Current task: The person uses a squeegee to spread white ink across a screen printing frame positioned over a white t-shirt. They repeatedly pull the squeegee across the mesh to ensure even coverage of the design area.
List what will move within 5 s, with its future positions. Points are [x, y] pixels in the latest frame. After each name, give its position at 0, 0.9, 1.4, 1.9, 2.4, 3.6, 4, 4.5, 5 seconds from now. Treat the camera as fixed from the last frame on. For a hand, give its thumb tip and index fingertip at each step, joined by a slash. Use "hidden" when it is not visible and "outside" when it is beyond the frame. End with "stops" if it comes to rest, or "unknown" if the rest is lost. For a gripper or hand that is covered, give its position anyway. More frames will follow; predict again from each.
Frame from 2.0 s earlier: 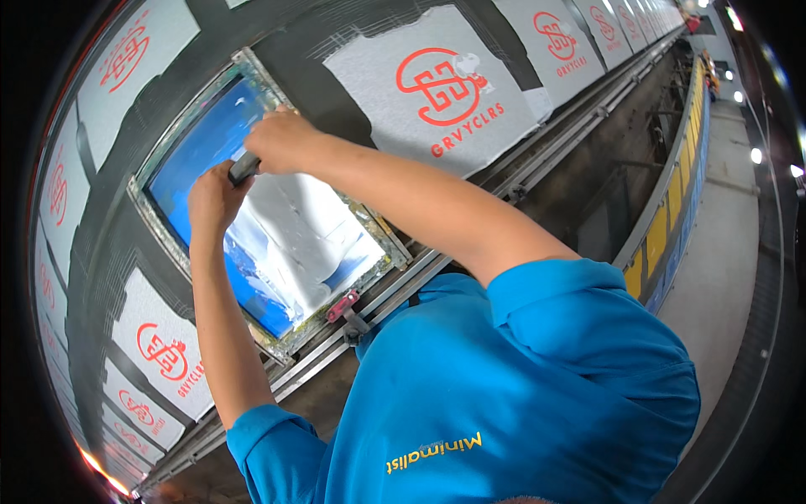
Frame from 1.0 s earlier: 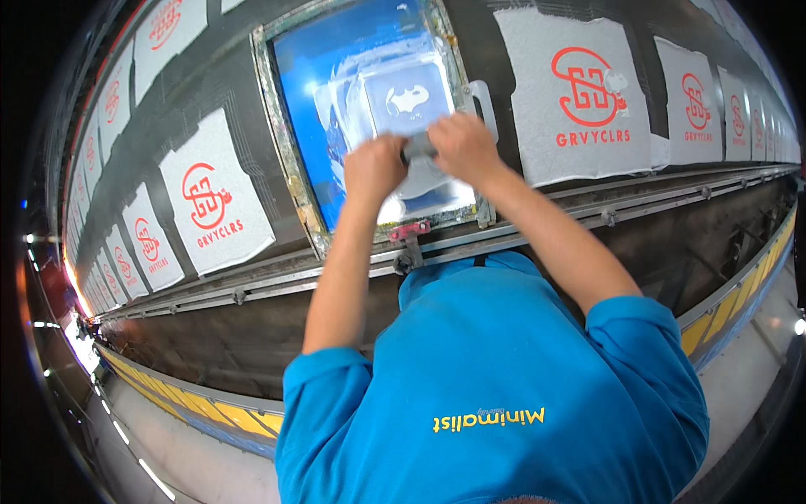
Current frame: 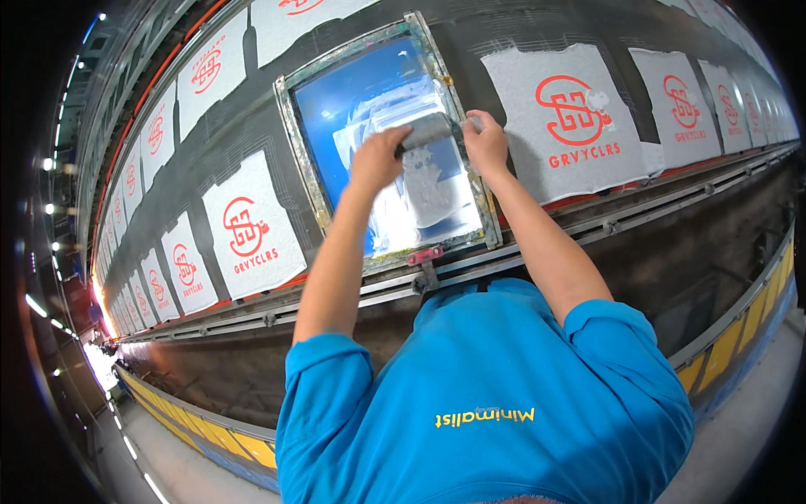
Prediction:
dark gray squeegee: [419, 131] [258, 253] [241, 269] [256, 232] [254, 186] [269, 259] [279, 265] [262, 214] [248, 278]
screen printing frame with blue mesh: [384, 145] [249, 218] [237, 233] [229, 227] [229, 227] [229, 227] [229, 227] [229, 227] [212, 240]
left hand: [399, 154]/[413, 131] [263, 275]/[258, 265] [248, 282]/[245, 282] [248, 244]/[250, 236] [251, 195]/[250, 192] [266, 267]/[267, 250] [265, 272]/[275, 256] [252, 230]/[255, 211] [247, 295]/[243, 276]
right hand: [468, 121]/[471, 114] [317, 178]/[324, 171] [294, 191]/[307, 180] [291, 192]/[304, 182] [256, 187]/[262, 171] [268, 268]/[267, 256] [292, 191]/[301, 180] [286, 191]/[293, 181] [241, 198]/[253, 188]

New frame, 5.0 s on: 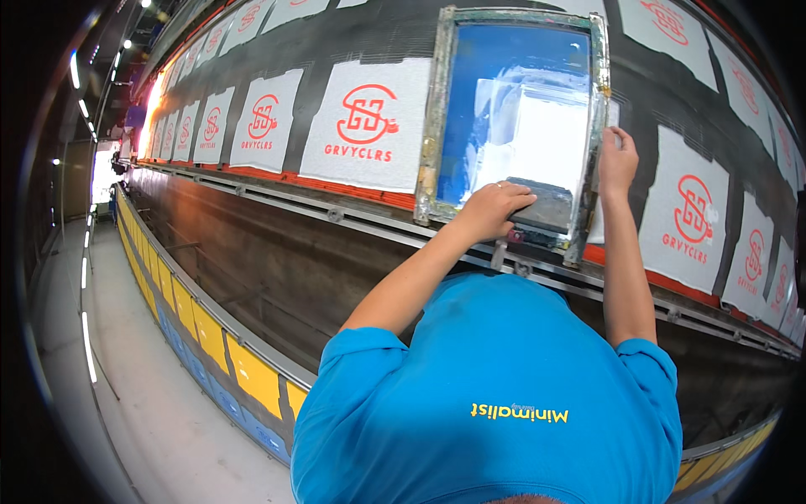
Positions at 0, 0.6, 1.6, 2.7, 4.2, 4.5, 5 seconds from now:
dark gray squeegee: [539, 205] [384, 168] [386, 154] [386, 166] [283, 162] [266, 159] [290, 95]
screen printing frame with blue mesh: [516, 126] [371, 111] [371, 111] [371, 111] [275, 115] [267, 114] [259, 114]
left hand: [508, 222]/[533, 199] [363, 174]/[380, 167] [372, 159]/[383, 146] [363, 177]/[384, 160] [269, 173]/[280, 156] [254, 162]/[265, 153] [280, 102]/[285, 96]
right hand: [607, 128]/[609, 129] [445, 118]/[457, 117] [398, 155]/[396, 153] [447, 113]/[465, 109] [320, 112]/[331, 107] [304, 116]/[314, 109] [279, 94]/[289, 84]

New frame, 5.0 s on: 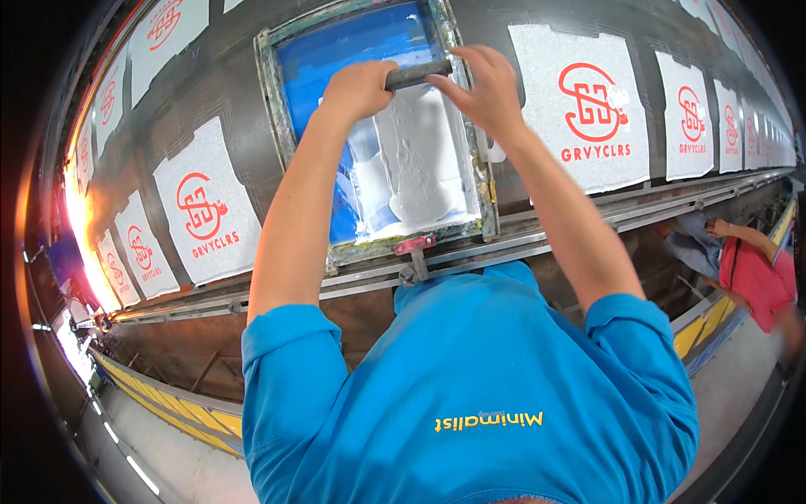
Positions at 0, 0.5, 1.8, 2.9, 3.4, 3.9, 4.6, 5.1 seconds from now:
dark gray squeegee: [411, 76] [431, 183] [433, 175] [265, 252] [215, 210] [203, 167] [200, 167] [229, 256]
screen printing frame with blue mesh: [377, 126] [377, 126] [377, 126] [201, 208] [176, 224] stops
left hand: [389, 93]/[393, 81] [417, 190]/[421, 182] [404, 190]/[423, 168] [257, 266]/[258, 245] [206, 226]/[212, 210] [200, 179]/[200, 173] [199, 182]/[198, 176] [226, 265]/[229, 249]
right hand: [438, 75]/[452, 54] [443, 177]/[451, 171] [477, 102]/[482, 98] [288, 156]/[296, 140] [251, 180]/[261, 166] [207, 177]/[210, 165] [207, 172]/[210, 163] [231, 265]/[227, 252]

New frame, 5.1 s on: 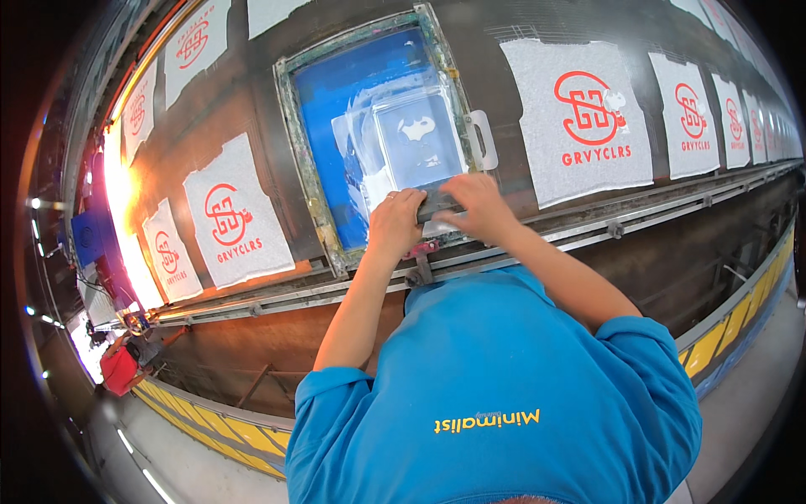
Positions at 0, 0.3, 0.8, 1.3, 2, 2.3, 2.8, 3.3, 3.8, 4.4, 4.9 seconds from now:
dark gray squeegee: [433, 202] [437, 214] [409, 109] [421, 222] [256, 241] [254, 239] [236, 168] [236, 174] [235, 187] [251, 251] [248, 227]
screen printing frame with blue mesh: [382, 139] [382, 139] [382, 139] [358, 151] [229, 210] stops
left hand: [414, 218]/[424, 197] [418, 236]/[434, 208] [385, 127]/[403, 101] [407, 253]/[415, 222] [255, 253]/[246, 241] [252, 251]/[253, 234] [233, 179]/[227, 171] [233, 184]/[229, 183] [235, 197]/[228, 192] [248, 258]/[249, 246] [235, 237]/[242, 224]
right hand: [443, 210]/[447, 191] [473, 116]/[483, 107] [476, 117]/[480, 107] [461, 98]/[469, 89] [277, 180]/[286, 166] [274, 180]/[285, 167] [275, 186]/[287, 172] [246, 181]/[244, 172] [243, 191]/[242, 183] [250, 258]/[249, 242] [269, 182]/[277, 169]

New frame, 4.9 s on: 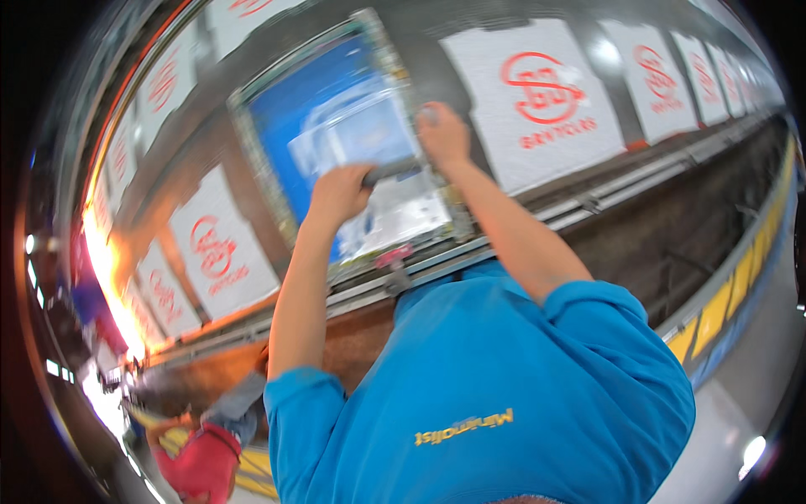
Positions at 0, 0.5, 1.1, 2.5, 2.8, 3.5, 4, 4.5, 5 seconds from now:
dark gray squeegee: [388, 171] [393, 198] [394, 214] [379, 170] [355, 121] [391, 201] [372, 177] [397, 209] [397, 226]
screen printing frame with blue mesh: [346, 151] [332, 149] [317, 152] [326, 145] [326, 145] [326, 145] [326, 145] [326, 145] [315, 158]
left hand: [366, 186]/[375, 171] [384, 226]/[390, 197] [387, 245]/[388, 209] [365, 182]/[364, 177] [352, 144]/[345, 137] [369, 226]/[376, 194] [344, 196]/[356, 171] [379, 248]/[382, 211] [396, 261]/[388, 219]
right hand: [421, 115]/[425, 104] [422, 109]/[426, 98] [422, 97]/[428, 86] [395, 168]/[395, 165] [367, 127]/[374, 112] [397, 190]/[400, 162] [415, 103]/[426, 94] [415, 95]/[424, 77] [428, 99]/[432, 83]

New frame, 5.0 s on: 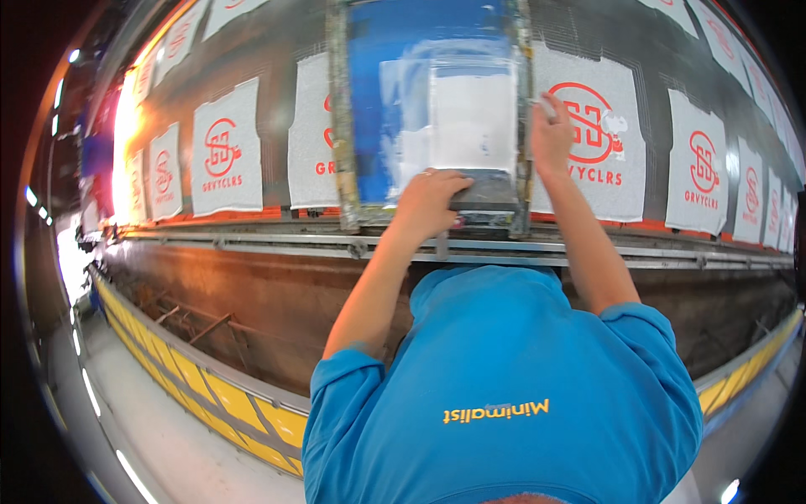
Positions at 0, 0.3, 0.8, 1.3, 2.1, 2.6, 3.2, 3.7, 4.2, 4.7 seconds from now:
dark gray squeegee: [474, 189] [493, 185] [502, 70] [482, 158] [484, 173] [487, 146] [478, 185] [324, 180] [288, 171] [319, 174]
screen printing frame with blue mesh: [432, 107] [455, 108] [451, 100] [451, 100] [451, 100] [451, 100] [440, 94] [302, 124] [294, 134] [294, 134]
left hand: [460, 216]/[469, 180] [467, 193]/[482, 174] [471, 79]/[476, 68] [463, 159]/[476, 147] [460, 179]/[477, 160] [461, 155]/[479, 141] [455, 206]/[477, 179] [320, 188]/[312, 176] [285, 182]/[273, 174] [316, 178]/[310, 167]
right hand: [539, 106]/[546, 95] [548, 111]/[557, 100] [536, 93]/[556, 87] [498, 164]/[497, 159] [491, 179]/[499, 166] [541, 103]/[547, 98] [544, 95]/[551, 90] [376, 101]/[391, 92] [370, 110]/[385, 100] [368, 110]/[387, 103]

